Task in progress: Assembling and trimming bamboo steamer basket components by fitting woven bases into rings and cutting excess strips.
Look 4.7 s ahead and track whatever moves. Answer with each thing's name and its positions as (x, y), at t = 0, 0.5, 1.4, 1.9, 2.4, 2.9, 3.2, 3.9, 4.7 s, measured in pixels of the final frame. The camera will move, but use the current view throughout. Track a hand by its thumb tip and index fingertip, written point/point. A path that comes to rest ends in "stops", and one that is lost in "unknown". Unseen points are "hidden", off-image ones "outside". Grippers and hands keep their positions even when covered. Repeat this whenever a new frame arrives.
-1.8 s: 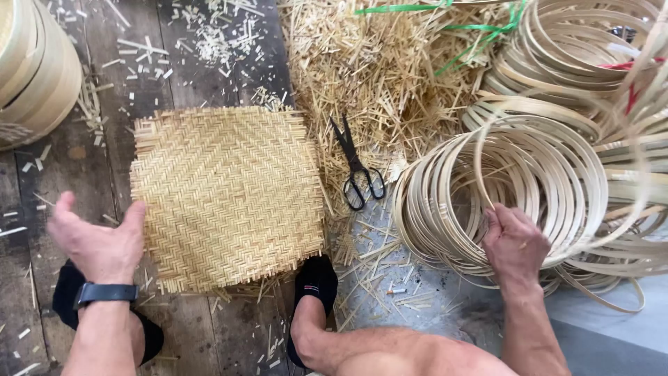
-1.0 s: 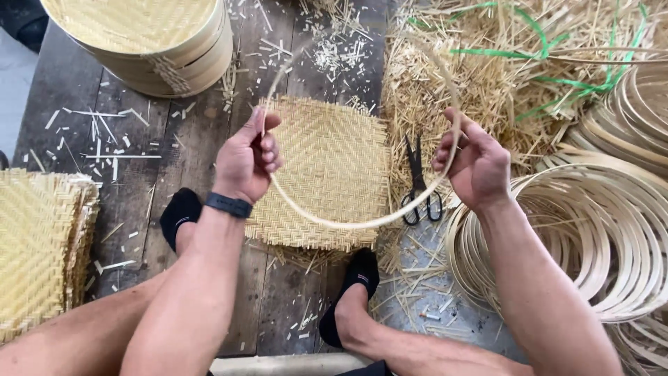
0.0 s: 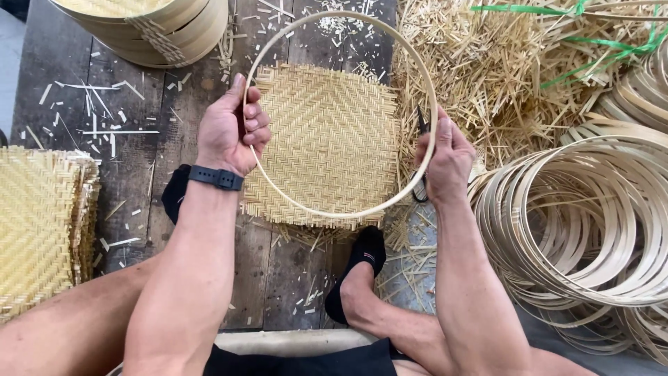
bamboo ring: (340, 114) (334, 173) (353, 105) (348, 156) (331, 130) (323, 148) (324, 150) (324, 162) (330, 163)
left hand: (229, 76)/(245, 96) (340, 38)/(321, 104) (243, 90)/(276, 111) (259, 91)/(258, 119) (237, 132)/(245, 118) (261, 144)/(253, 136) (262, 148)/(254, 146) (265, 145)/(257, 144) (331, 88)/(337, 87)
right hand: (437, 122)/(426, 109) (358, 143)/(357, 104) (470, 93)/(433, 101) (453, 119)/(429, 128) (402, 143)/(406, 129) (386, 155)/(394, 146) (388, 155)/(393, 150) (385, 162)/(389, 158) (337, 155)/(337, 139)

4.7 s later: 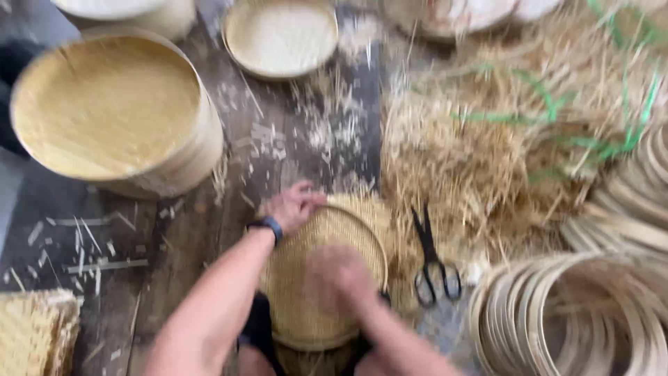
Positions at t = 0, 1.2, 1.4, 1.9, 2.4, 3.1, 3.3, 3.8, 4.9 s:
bamboo ring: (322, 277) (317, 279) (307, 264) (304, 255) (321, 294) (313, 287) stops
woven bamboo mat: (322, 272) (319, 274) (309, 261) (307, 256) (327, 294) (316, 285) (312, 282) (311, 284) (318, 281)
round wooden mold: hidden hidden hidden hidden (325, 269) (313, 284) stops
black scissors: (431, 259) (431, 259) (431, 259) (431, 259) (431, 259) (427, 277) (429, 285) (385, 289) (394, 270)
left hand: (317, 202)/(323, 198) (270, 212)/(258, 242) (242, 218)/(241, 228) (236, 230)/(235, 240) (182, 243)/(226, 257) (327, 271)/(291, 245) (289, 221)/(272, 189) (295, 231)/(287, 210) (352, 295)/(320, 244)
right hand: (329, 263)/(328, 248) (369, 218)/(366, 242) (387, 211)/(394, 217) (392, 277)/(394, 275) (434, 261)/(394, 258) (425, 301)/(435, 282) (405, 309)/(421, 311) (396, 317)/(407, 312) (407, 286)/(421, 284)

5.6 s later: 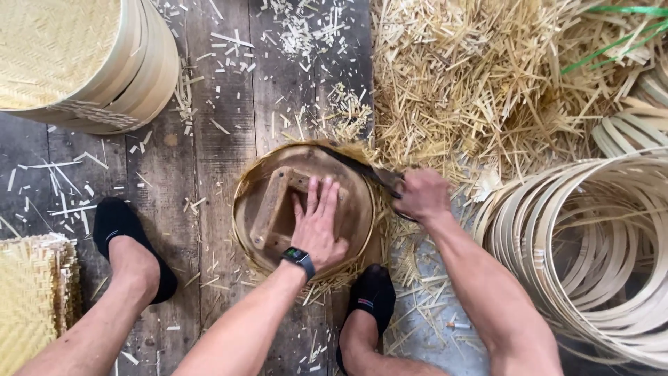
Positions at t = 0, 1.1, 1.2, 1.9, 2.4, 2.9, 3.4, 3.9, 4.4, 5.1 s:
bamboo ring: (304, 212) (295, 210) (298, 211) (301, 219) (298, 217) (296, 217) (293, 220) (293, 218) (300, 221) (303, 223)
woven bamboo mat: (304, 212) (295, 210) (298, 211) (301, 219) (298, 217) (296, 217) (293, 220) (293, 218) (300, 221) (303, 223)
round wooden mold: (304, 212) (295, 210) (298, 211) (301, 217) (298, 217) (296, 217) (293, 220) (293, 218) (300, 221) (304, 223)
black scissors: (384, 180) (394, 187) (392, 188) (382, 179) (378, 184) (376, 180) (382, 184) (375, 182) (430, 166) (428, 172)
left hand: (338, 244)/(334, 182) (331, 243)/(311, 192) (332, 245)/(315, 193) (307, 262)/(322, 213) (345, 231)/(311, 176) (333, 252)/(328, 189) (309, 268)/(333, 217) (342, 242)/(312, 199) (312, 172)/(297, 197) (328, 152)/(318, 154)
right hand: (401, 190)/(411, 193) (414, 193)/(422, 198) (402, 195)/(417, 195) (399, 191)/(413, 203) (401, 194)/(408, 202) (396, 187)/(407, 193) (404, 193)/(412, 198) (398, 187)/(406, 195) (416, 204)/(448, 195) (368, 216)/(369, 220)

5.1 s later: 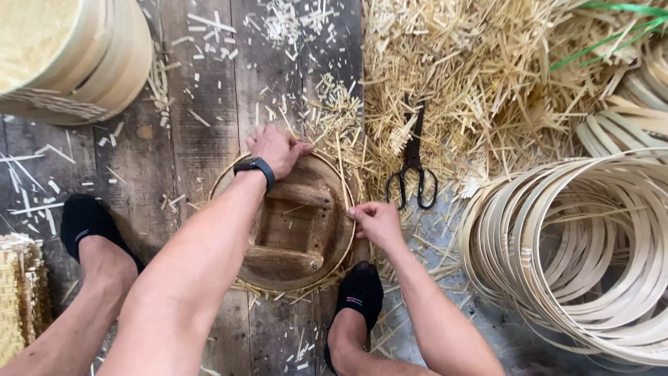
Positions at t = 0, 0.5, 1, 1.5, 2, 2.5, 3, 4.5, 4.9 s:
bamboo ring: (283, 221) (275, 230) (280, 229) (277, 209) (238, 238) (175, 168) (275, 239) outside outside
woven bamboo mat: (283, 221) (275, 230) (280, 229) (277, 209) (238, 238) (175, 168) (275, 239) outside outside
round wooden mold: (284, 221) (276, 229) (283, 226) (281, 205) (287, 225) (351, 220) hidden (303, 210) (303, 210)
left hand: (308, 147)/(298, 149) (226, 183)/(218, 182) (215, 243)/(215, 242) (255, 268)/(254, 268) (236, 297)/(214, 239) (12, 139)/(83, 163) (246, 153)/(214, 137) (15, 104)/outside (51, 318)/outside
right hand: (350, 211)/(351, 215) (341, 244)/(343, 245) (344, 246)/(345, 245) (342, 234)/(344, 235) (282, 227)/(294, 202) (377, 238)/(350, 225) (360, 268)/(338, 276) (368, 251)/(356, 261) (362, 249)/(350, 257)

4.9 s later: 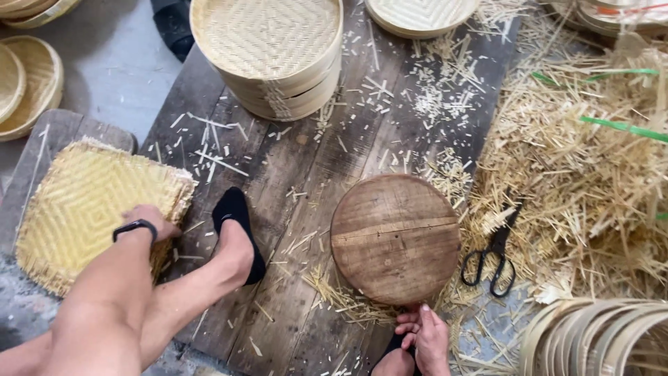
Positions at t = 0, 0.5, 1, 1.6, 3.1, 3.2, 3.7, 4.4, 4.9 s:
yellow woven bamboo mat: (99, 214) (89, 200) (162, 159) (359, 151) (399, 233) (403, 239) (400, 234) (413, 239) (413, 239)
bamboo ring: hidden hidden hidden hidden hidden hidden outside (547, 193) (467, 228)
left hand: (180, 232)/(151, 209) (181, 207)/(125, 177) (186, 213)/(178, 175) (323, 221)/(306, 191) (344, 219)/(338, 217) (347, 219)/(338, 214) (357, 215)/(344, 205) (390, 167)/(422, 170) (357, 170)/(361, 199)
right hand: (426, 306)/(410, 309) (427, 303)/(414, 304) (428, 304)/(413, 308) (512, 302)/(480, 286) (391, 271)/(405, 244) (393, 267)/(408, 239) outside outside (631, 228)/(593, 243)

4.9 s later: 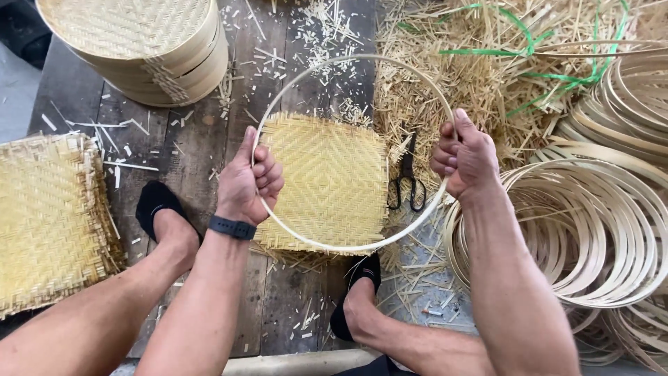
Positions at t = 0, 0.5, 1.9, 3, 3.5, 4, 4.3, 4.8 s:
yellow woven bamboo mat: (318, 183) (318, 183) (318, 183) (318, 183) (318, 183) (318, 183) (318, 183) (325, 165)
bamboo ring: (355, 151) (362, 146) (321, 170) (318, 183) (316, 187) (317, 185) (317, 176) (323, 174)
left hand: (241, 130)/(256, 158) (362, 232)/(336, 231) (245, 149)/(244, 153) (260, 180)/(256, 178) (258, 182)/(255, 182) (261, 178)/(251, 177) (259, 173)/(253, 173) (327, 124)/(324, 109)
right hand: (461, 111)/(443, 132) (470, 123)/(431, 131) (387, 170)/(390, 164) (378, 186)/(378, 181) (376, 191)/(374, 192) (374, 188)/(381, 185) (376, 184)/(380, 181) (291, 243)/(299, 200)

